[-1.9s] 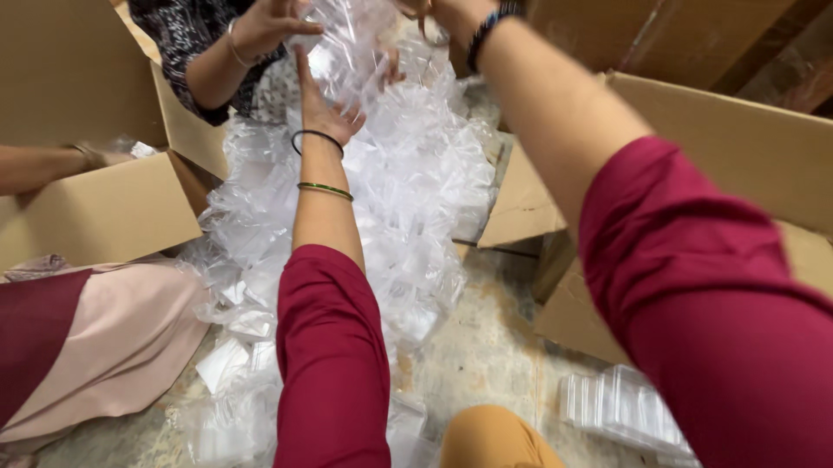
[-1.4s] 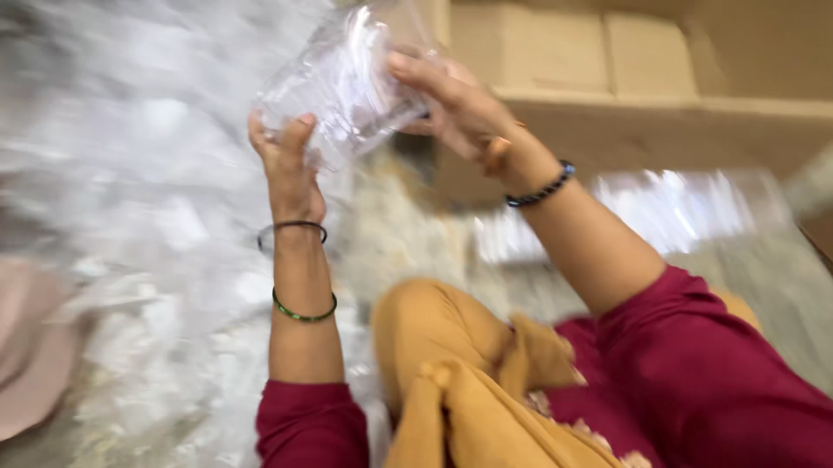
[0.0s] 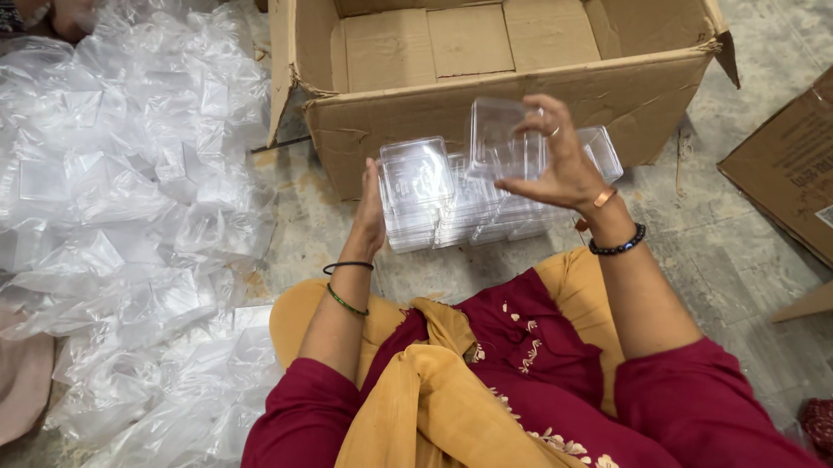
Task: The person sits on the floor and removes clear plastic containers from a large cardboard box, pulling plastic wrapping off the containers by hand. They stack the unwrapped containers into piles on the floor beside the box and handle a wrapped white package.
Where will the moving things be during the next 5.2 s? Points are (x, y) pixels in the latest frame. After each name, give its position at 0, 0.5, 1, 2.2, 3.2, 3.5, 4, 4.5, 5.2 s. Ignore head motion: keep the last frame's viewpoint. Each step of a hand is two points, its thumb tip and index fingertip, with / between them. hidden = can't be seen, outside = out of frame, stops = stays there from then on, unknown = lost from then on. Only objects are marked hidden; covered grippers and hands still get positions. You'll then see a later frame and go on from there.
clear square plastic container: (508, 139) (475, 163) (475, 163) (475, 163) (475, 163) (475, 163) hidden hidden hidden
left hand: (368, 161)/(398, 156) (365, 166)/(395, 153) (350, 183)/(373, 183) (391, 198)/(409, 195) (298, 219)/(327, 218) (285, 224)/(319, 219) (289, 217)/(327, 215) (312, 213)/(345, 210) (315, 213)/(348, 209)
right hand: (500, 188)/(520, 120) (459, 200)/(462, 117) (647, 140)/(594, 147) (561, 174)/(537, 191) (649, 103)/(645, 94) (358, 95)/(366, 44) (270, 98)/(266, 44) (331, 111)/(332, 105) (330, 115)/(335, 87)

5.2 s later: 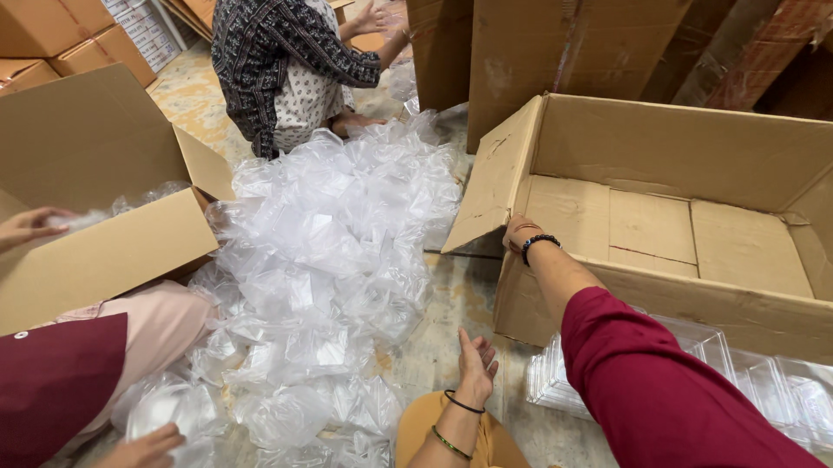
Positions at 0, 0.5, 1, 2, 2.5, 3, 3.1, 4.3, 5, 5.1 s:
stack of clear plastic containers: hidden hidden hidden (346, 63) (346, 63) (373, 103) (369, 114) outside outside outside
left hand: (458, 324)/(484, 331) (460, 324)/(486, 330) (462, 323)/(490, 330) (356, 237)/(398, 237) (353, 176)/(391, 189) (349, 164)/(385, 151) (353, 177)/(391, 148) outside/(503, 416) outside outside
right hand: (508, 246)/(518, 225) (511, 243)/(518, 225) (512, 242)/(519, 223) (445, 154)/(469, 100) (376, 82)/(395, 14) unknown

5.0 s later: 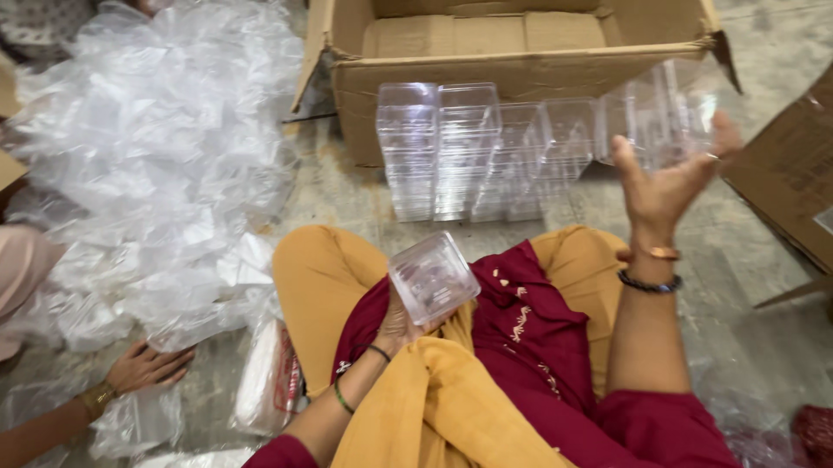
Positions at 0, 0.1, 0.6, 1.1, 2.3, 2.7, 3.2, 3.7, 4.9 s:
stack of clear plastic containers: (657, 117) (649, 114) (546, 107) (532, 119) (499, 85) (592, 73) (552, 101) (552, 101) hidden
short stack of clear plastic containers: (433, 277) (432, 279) (418, 256) (426, 227) (413, 90) (417, 88) (417, 88) (417, 88) hidden
left hand: (393, 276)/(431, 264) (392, 277)/(427, 266) (388, 267)/(417, 253) (384, 235)/(424, 226) (413, 106)/(380, 85) (377, 98)/(369, 92) (351, 113)/(370, 116) (364, 148)/(393, 149) (220, 324)/(215, 324)
right hand: (614, 151)/(706, 116) (602, 143)/(685, 111) (517, 133)/(574, 94) (545, 180)/(605, 132) (472, 128)/(524, 65) (539, 105)/(613, 72) (668, 109)/(654, 100) (618, 143)/(581, 165) (436, 281)/(435, 259)

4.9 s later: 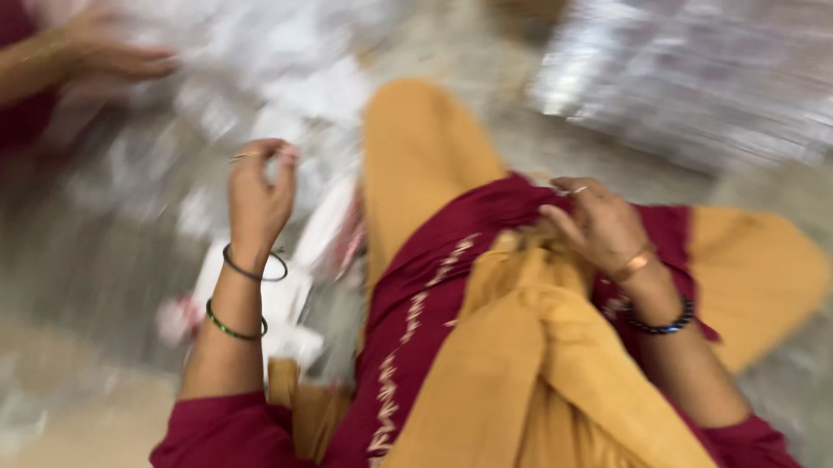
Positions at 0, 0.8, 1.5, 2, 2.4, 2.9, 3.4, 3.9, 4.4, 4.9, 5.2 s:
white package of milk bags: (331, 227) (275, 153) (442, 201) (439, 199) (444, 199) (438, 191) (434, 192) (443, 190) (437, 201) stops
thin translucent plastic bag: hidden hidden hidden hidden hidden hidden (469, 193) (514, 200) (662, 186) (681, 215) (778, 207)
left hand: (298, 159)/(293, 155) (262, 185)/(259, 177) (353, 200)/(366, 196) (368, 194)/(369, 190) (392, 196)/(392, 175) (363, 213)/(372, 209) (406, 212)/(389, 167) (464, 243)/(432, 148) (491, 157)/(488, 121) (633, 167)/(654, 170) (769, 220)/(777, 227)
right hand: (548, 211)/(559, 183) (506, 194)/(520, 156) (501, 178)/(526, 140) (420, 232)/(410, 199) (508, 176)/(530, 148) (533, 240)/(517, 236) (493, 208)/(491, 186) (606, 201)/(583, 179) (803, 199)/(818, 171) (799, 292)/(801, 268) (777, 324)/outside

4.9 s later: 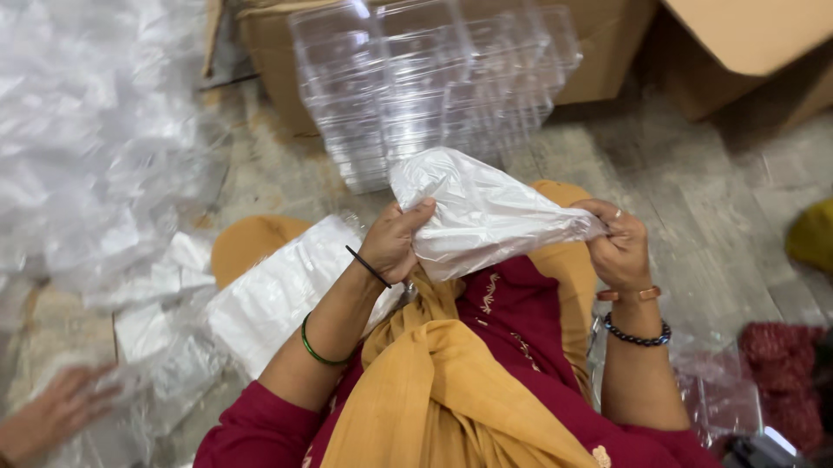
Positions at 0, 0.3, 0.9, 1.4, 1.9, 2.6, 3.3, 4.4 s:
thin translucent plastic bag: (484, 214) (517, 182) (474, 194) (503, 235) (486, 200) (396, 192) (387, 200) (332, 118)
left hand: (431, 202)/(447, 197) (517, 191)/(528, 193) (476, 190)/(481, 195) (498, 314)/(508, 287) (454, 180)/(460, 174) (377, 169)/(377, 160) (388, 184)/(371, 166) (275, 73)/(283, 62)
right hand: (581, 222)/(571, 207) (571, 249)/(644, 181) (614, 250)/(620, 245) (508, 233)/(502, 213) (478, 195)/(482, 181) (432, 170)/(433, 189) (436, 165)/(432, 163) (384, 36)/(389, 26)

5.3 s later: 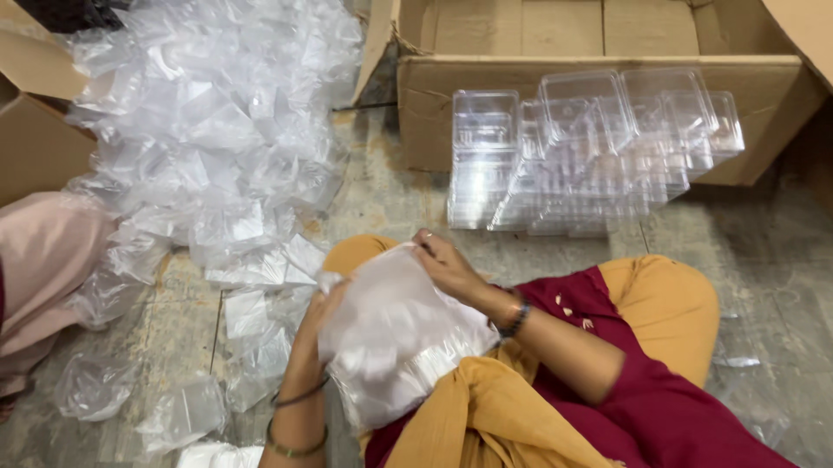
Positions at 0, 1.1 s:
thin translucent plastic bag: (388, 319) (199, 220)
left hand: (346, 301)/(365, 292) (199, 189)/(183, 198)
right hand: (412, 252)/(413, 258) (535, 265)/(536, 246)

